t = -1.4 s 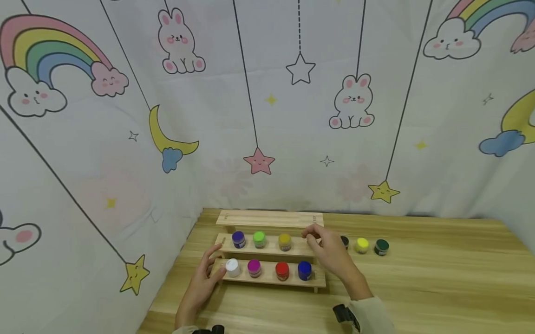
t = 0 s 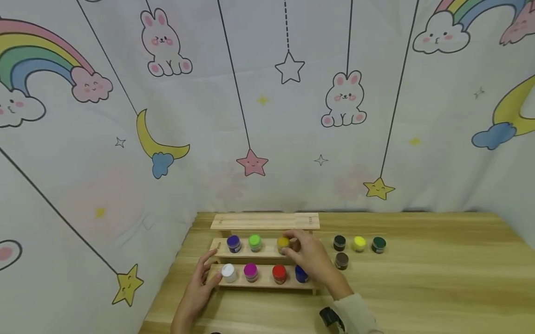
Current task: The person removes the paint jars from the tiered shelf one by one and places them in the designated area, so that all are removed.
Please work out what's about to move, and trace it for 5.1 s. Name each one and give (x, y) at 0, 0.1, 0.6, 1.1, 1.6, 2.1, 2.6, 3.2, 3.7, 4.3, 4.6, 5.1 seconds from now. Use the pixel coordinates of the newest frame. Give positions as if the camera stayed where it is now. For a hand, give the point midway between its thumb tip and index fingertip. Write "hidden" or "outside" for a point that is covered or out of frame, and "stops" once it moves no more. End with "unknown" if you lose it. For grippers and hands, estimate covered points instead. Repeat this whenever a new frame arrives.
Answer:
ochre paint jar: (283, 244) (284, 244) (297, 243) (318, 237) (345, 234) (356, 239) (361, 251) (360, 259) stops
right hand: (277, 240) (278, 240) (290, 241) (310, 235) (336, 231) (347, 237) (352, 248) (352, 255) (354, 256) (350, 249) (340, 242) (321, 234)

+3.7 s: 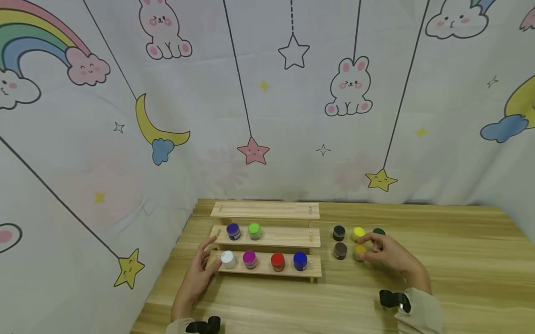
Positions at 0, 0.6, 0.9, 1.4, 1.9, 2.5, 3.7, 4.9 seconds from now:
light green paint jar: (254, 230) (254, 230) (254, 230) (254, 230) (254, 230) (254, 230) (256, 231) (288, 228)
right hand: (352, 247) (349, 240) (340, 232) (320, 224) (301, 224) (267, 223) (249, 230) (280, 228)

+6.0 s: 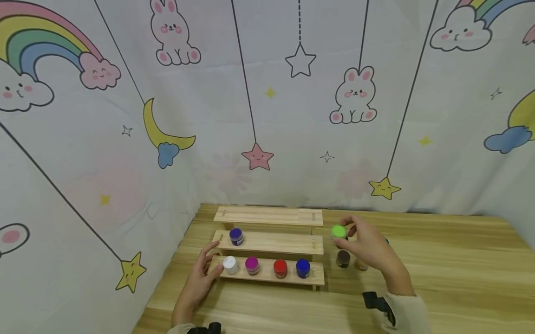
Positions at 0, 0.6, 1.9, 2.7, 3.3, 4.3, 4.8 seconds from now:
light green paint jar: (339, 233) (359, 237) (383, 256) (384, 263) stops
right hand: (330, 231) (350, 234) (374, 254) (374, 259) (365, 240) (296, 240) (253, 233)

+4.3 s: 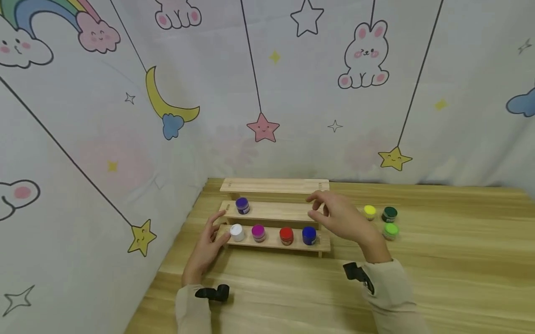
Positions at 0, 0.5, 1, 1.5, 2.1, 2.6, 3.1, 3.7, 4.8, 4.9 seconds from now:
dark purple paint jar: (242, 205) (242, 205) (242, 206) (252, 206) (311, 193) (361, 196) (409, 201) (412, 213) (416, 234) (416, 234)
right hand: (301, 207) (259, 200) (236, 205) (245, 206) (301, 194) (349, 195) (394, 198) (398, 211) (406, 231) (407, 228)

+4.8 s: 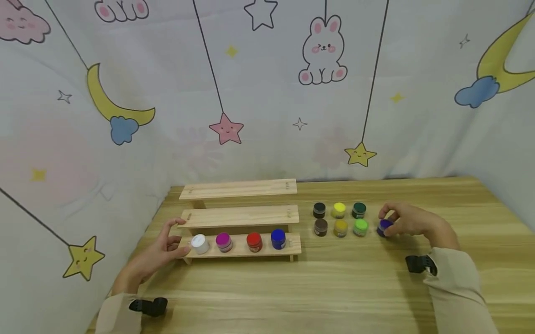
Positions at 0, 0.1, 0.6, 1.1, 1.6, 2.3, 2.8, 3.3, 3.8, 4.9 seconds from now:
blue paint jar: (278, 239) (278, 239) (278, 239) (278, 239) (278, 239) (278, 239) (278, 239) (281, 241) (296, 237) (321, 246)
right hand: (375, 226) (376, 223) (369, 201) (345, 192) (315, 189) (275, 219) (270, 236) (272, 240) (288, 235) (312, 244)

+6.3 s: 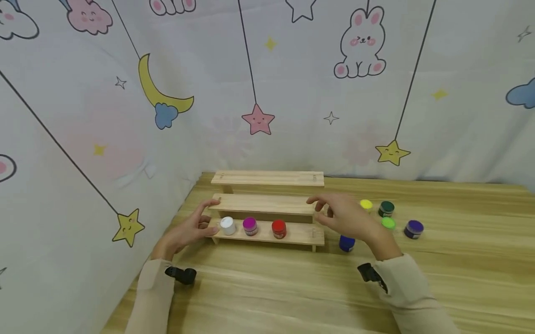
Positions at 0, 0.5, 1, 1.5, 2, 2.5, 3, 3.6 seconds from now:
red paint jar: (279, 229) (279, 229) (282, 230) (302, 229) (350, 214) (372, 227) (370, 238) (368, 244)
right hand: (305, 209) (278, 223) (273, 229) (292, 229) (338, 216) (360, 226) (359, 239) (360, 243)

